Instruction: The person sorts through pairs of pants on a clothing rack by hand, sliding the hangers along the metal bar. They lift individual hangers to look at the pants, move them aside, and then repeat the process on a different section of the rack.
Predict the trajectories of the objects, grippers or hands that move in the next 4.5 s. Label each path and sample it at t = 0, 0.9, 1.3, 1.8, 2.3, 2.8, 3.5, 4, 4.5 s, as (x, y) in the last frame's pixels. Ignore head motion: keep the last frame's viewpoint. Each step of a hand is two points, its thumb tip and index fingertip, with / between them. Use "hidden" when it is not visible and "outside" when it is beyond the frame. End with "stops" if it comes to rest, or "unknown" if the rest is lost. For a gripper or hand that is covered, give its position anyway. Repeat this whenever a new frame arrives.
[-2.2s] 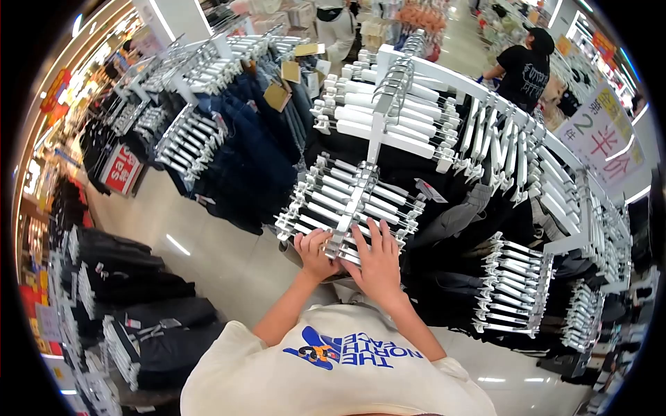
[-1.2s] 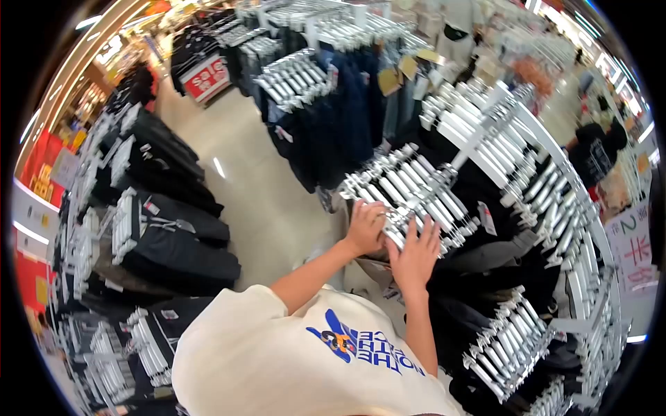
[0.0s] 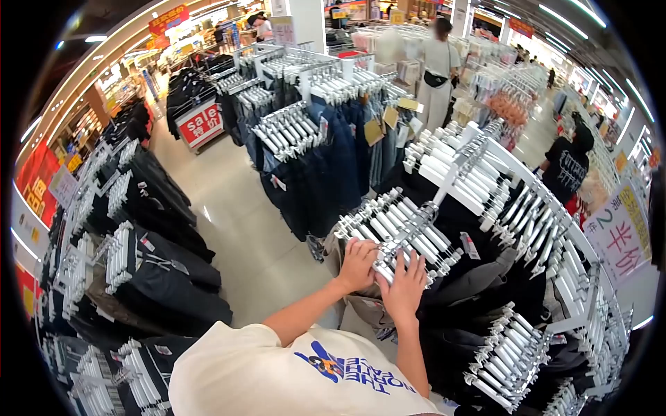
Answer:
left hand: (373, 264)/(378, 251) (373, 266)/(374, 252) (374, 269)/(376, 254) (373, 267)/(376, 253) (375, 267)/(376, 253) (374, 266)/(377, 251) (369, 268)/(375, 259) (390, 240)/(402, 230) (383, 251)/(406, 235)

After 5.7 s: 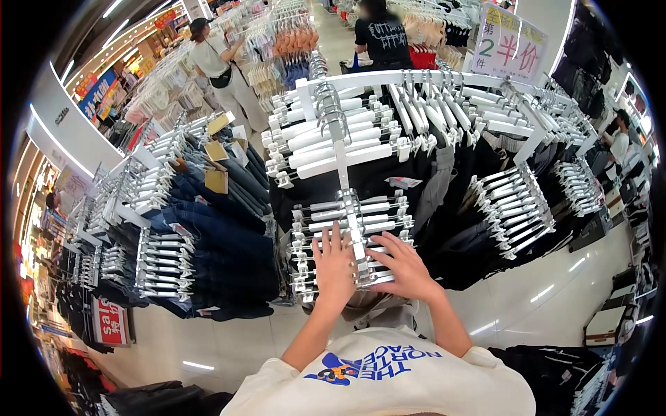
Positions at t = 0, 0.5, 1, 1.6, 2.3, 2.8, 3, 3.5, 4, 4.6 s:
left hand: (352, 264)/(349, 234) (352, 267)/(349, 237) (354, 266)/(349, 236) (350, 265)/(348, 235) (342, 266)/(345, 239) (347, 263)/(337, 238) (337, 259)/(330, 236) (339, 286)/(319, 271) (522, 270)/(533, 259) (562, 282)/(567, 282)

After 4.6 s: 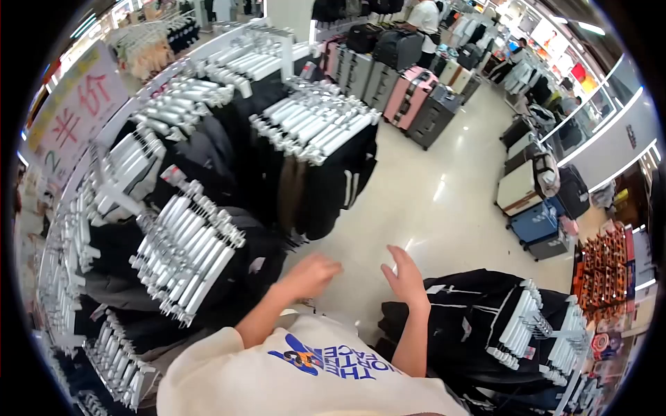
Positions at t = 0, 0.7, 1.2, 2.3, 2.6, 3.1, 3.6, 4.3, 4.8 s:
left hand: (328, 276)/(338, 271) (300, 121)/(282, 112) (301, 122)/(284, 114) (302, 132)/(287, 116) (294, 112)/(287, 110) (285, 109)/(278, 104) stops
right hand: (384, 268)/(391, 247) (447, 237)/(452, 224) (428, 240)/(426, 228) (351, 88)/(345, 83) (305, 108)/(295, 96) (304, 108)/(292, 95) (304, 107)/(293, 96) (307, 109)/(297, 98) (311, 109)/(299, 96)

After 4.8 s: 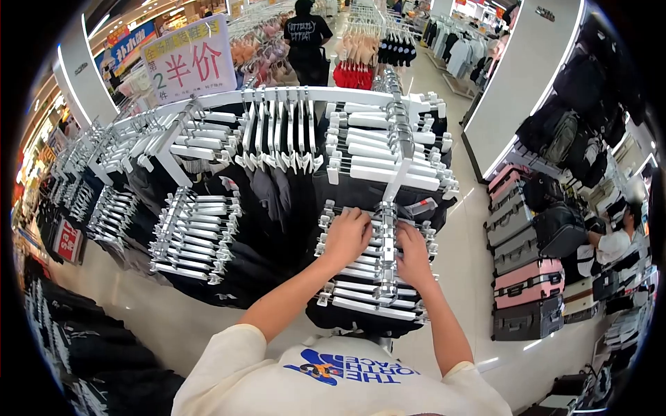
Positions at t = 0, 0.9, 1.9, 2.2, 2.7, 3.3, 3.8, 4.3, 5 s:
right hand: (394, 253)/(395, 231) (391, 255)/(396, 236) (391, 252)/(394, 232) (392, 250)/(398, 232) (391, 252)/(398, 242) (390, 253)/(395, 244) (391, 250)/(390, 244) (389, 249)/(382, 237) (386, 248)/(380, 239)

